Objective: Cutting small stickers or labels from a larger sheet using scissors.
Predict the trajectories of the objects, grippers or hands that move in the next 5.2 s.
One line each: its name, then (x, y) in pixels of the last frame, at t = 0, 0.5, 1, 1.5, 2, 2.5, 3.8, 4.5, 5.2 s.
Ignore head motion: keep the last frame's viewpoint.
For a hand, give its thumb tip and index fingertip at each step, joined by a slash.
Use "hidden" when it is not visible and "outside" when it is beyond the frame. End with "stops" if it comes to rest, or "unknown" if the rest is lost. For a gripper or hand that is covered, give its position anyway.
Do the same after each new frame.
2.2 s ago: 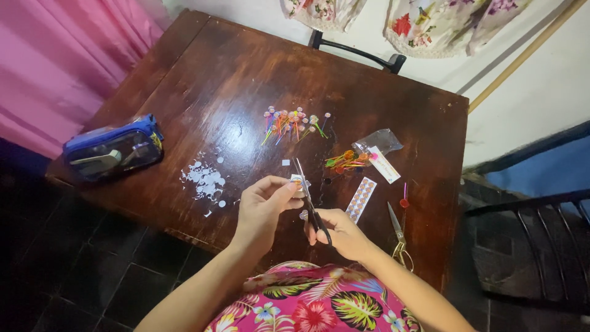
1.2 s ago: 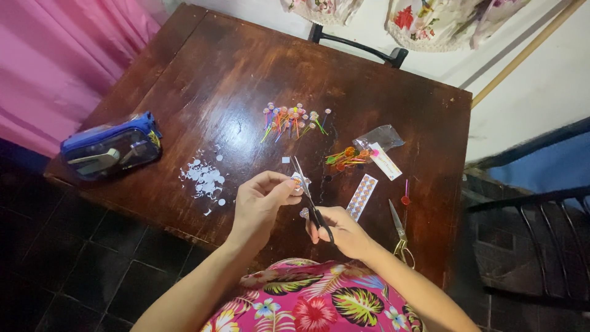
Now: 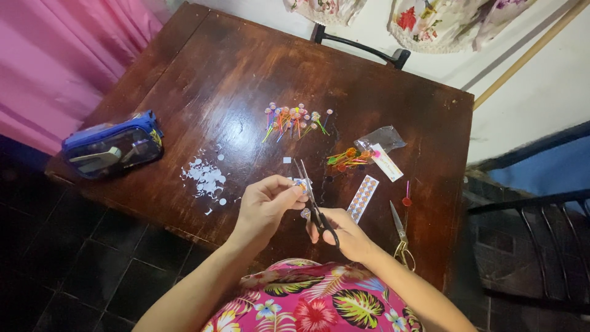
black-handled scissors: (313, 203) (313, 203) (313, 204) (312, 206) (311, 207) (310, 207) (294, 210) (298, 210) (300, 205)
small printed sticker: (301, 185) (300, 186) (298, 187) (295, 187) (294, 188) (293, 188) (277, 198) (279, 197) (283, 188)
left hand: (296, 188)/(300, 191) (294, 188)/(298, 191) (293, 186)/(296, 188) (290, 184)/(294, 187) (289, 183)/(293, 185) (286, 183)/(290, 184) (273, 194)/(274, 196) (276, 192)/(278, 194) (281, 189)/(285, 190)
right hand: (323, 235)/(317, 238) (323, 237)/(319, 241) (321, 237)/(321, 242) (321, 238)/(321, 243) (319, 238)/(322, 246) (318, 237)/(321, 244) (311, 239)/(312, 242) stops

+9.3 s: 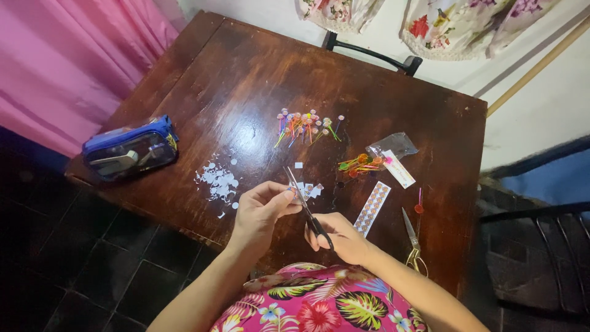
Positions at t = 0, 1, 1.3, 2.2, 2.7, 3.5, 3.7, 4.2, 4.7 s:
black-handled scissors: (308, 210) (307, 213) (307, 213) (259, 197) (277, 199) (373, 242) (382, 243) stops
small printed sticker: (292, 192) (288, 192) (287, 193) (220, 177) (231, 193) (322, 210) stops
left hand: (288, 193)/(293, 194) (283, 189)/(287, 191) (282, 189)/(286, 192) (218, 178)/(222, 178) (230, 193)/(231, 195) (320, 207)/(320, 203) (294, 214)/(297, 204) (243, 200)/(250, 188) (308, 189)/(308, 180)
right hand: (319, 240)/(317, 245) (316, 241)/(321, 245) (315, 242)/(320, 246) (261, 204)/(273, 213) (278, 217)/(293, 223) (370, 264)/(381, 264) (378, 265)/(388, 266) stops

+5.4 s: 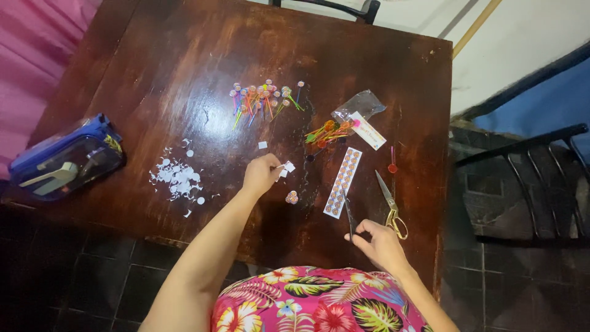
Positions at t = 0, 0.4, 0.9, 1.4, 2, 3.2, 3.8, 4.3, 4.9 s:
black-handled scissors: (349, 215) (319, 198) (252, 199) (211, 203) (239, 195) (254, 200) (259, 203) (264, 206) (263, 196)
small printed sticker: (277, 169) (272, 164) (225, 184) (179, 187) (219, 179) (229, 186) (233, 189) (235, 194) (235, 174)
left hand: (283, 168)/(278, 166) (270, 167)/(273, 166) (218, 188)/(224, 186) (174, 193)/(179, 193) (213, 182)/(217, 180) (224, 183)/(230, 186) (228, 185)/(232, 188) (232, 190)/(234, 190) (235, 184)/(241, 182)
right hand: (348, 237)/(360, 234) (319, 227)/(325, 217) (266, 231)/(264, 228) (225, 231)/(226, 227) (250, 233)/(251, 227) (267, 238)/(271, 230) (273, 238)/(276, 232) (278, 241)/(287, 235) (271, 232)/(278, 228)

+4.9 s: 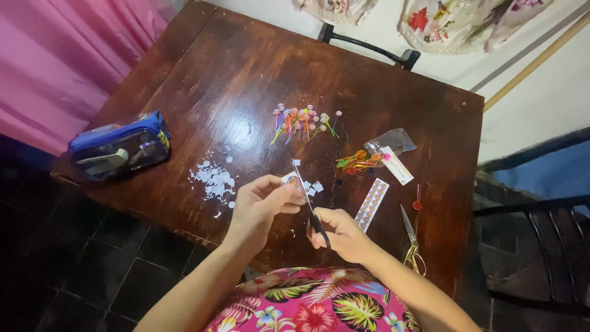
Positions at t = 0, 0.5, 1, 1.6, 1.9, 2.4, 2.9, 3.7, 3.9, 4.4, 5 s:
black-handled scissors: (310, 206) (313, 207) (313, 211) (313, 213) (310, 214) (311, 213) (311, 209) (311, 211) (312, 211) (313, 215) (320, 216)
small printed sticker: (291, 180) (296, 187) (294, 191) (292, 190) (290, 190) (292, 189) (298, 187) (295, 190) (295, 191) (295, 195) (303, 191)
right hand: (314, 239)/(316, 238) (323, 243)/(318, 240) (321, 248)/(322, 243) (323, 247)/(322, 245) (321, 248)/(323, 246) (320, 247)/(323, 246) (320, 244)/(311, 240) (322, 246)/(316, 243) (323, 247)/(317, 244) (324, 249)/(318, 245) (324, 247)/(326, 248)

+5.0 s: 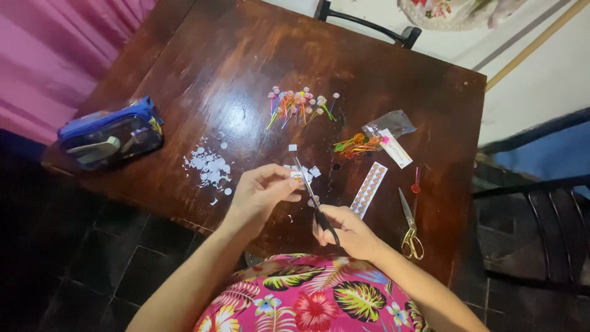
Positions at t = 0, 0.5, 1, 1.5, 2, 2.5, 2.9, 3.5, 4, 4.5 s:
black-handled scissors: (315, 203) (331, 200) (331, 202) (334, 206) (334, 210) (337, 203) (337, 204) stops
small printed sticker: (297, 178) (318, 179) (318, 182) (319, 185) (318, 188) (327, 180) (326, 183) (325, 186) (328, 189) (326, 191)
left hand: (294, 182)/(297, 180) (314, 182)/(318, 181) (313, 185)/(318, 185) (314, 186)/(316, 186) (312, 188)/(313, 189) (321, 183)/(326, 183) (321, 186)/(323, 187) (320, 191)/(322, 189) (325, 193)/(325, 195) (321, 195)/(320, 198)
right hand: (319, 235)/(321, 235) (344, 234)/(325, 231) (341, 238)/(334, 238) (343, 240)/(338, 239) (341, 242)/(340, 242) (344, 240)/(335, 237) (347, 243)/(338, 238) (345, 244)/(339, 241) (351, 246)/(338, 241) (349, 247)/(342, 244)

